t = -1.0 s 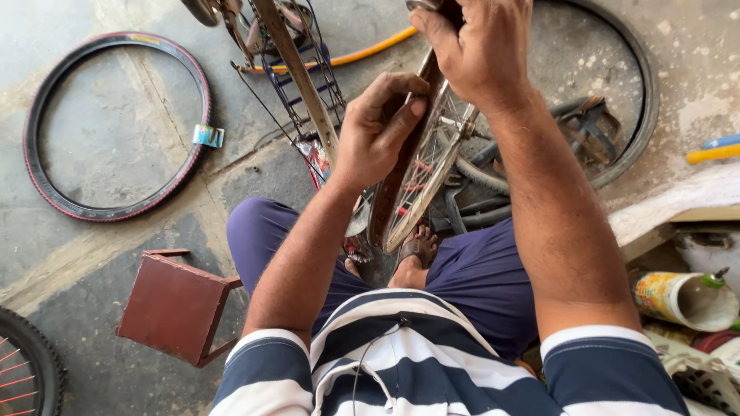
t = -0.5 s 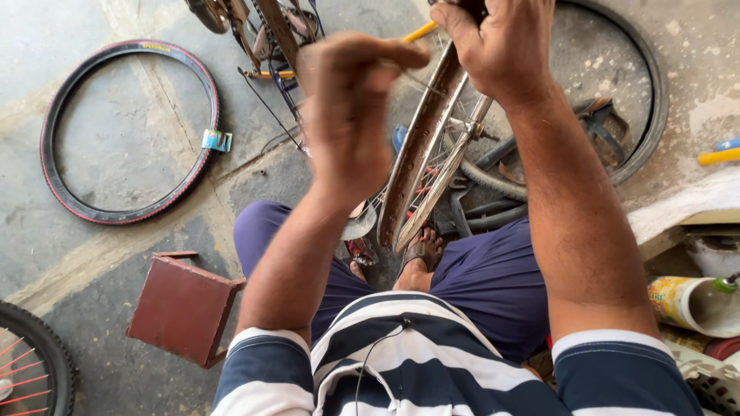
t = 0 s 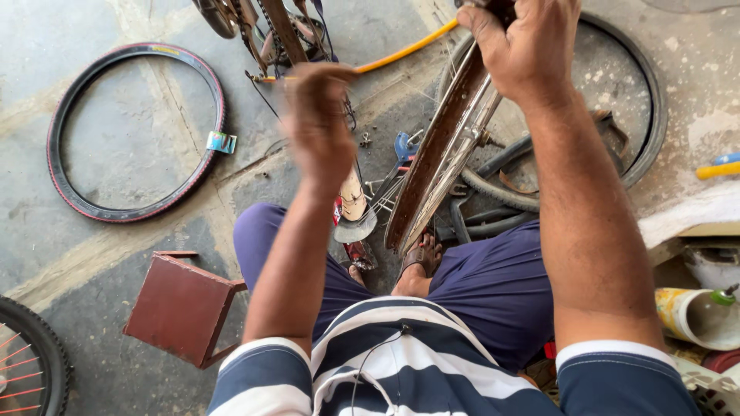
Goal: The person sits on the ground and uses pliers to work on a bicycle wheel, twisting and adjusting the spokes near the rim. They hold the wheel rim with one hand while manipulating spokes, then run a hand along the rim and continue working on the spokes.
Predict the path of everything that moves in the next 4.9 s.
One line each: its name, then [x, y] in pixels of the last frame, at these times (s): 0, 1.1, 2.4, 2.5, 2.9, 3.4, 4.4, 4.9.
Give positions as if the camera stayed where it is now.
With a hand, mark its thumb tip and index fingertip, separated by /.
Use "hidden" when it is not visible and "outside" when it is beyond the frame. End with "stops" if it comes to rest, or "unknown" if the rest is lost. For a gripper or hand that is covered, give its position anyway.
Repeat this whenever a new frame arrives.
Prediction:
rusty spoked bicycle wheel: [451, 136] [451, 119] [476, 79] [483, 78] [473, 76] [490, 76] [489, 92] [492, 98]
metal pliers: [486, 6] hidden [434, 106] [428, 115] hidden hidden [473, 129] [476, 139]
left hand: [333, 83]/[337, 74] [424, 140]/[425, 95] [412, 121]/[376, 88] [420, 115]/[386, 86] [443, 91]/[402, 98] [466, 126]/[422, 84] [439, 112]/[461, 107] [449, 136]/[466, 127]

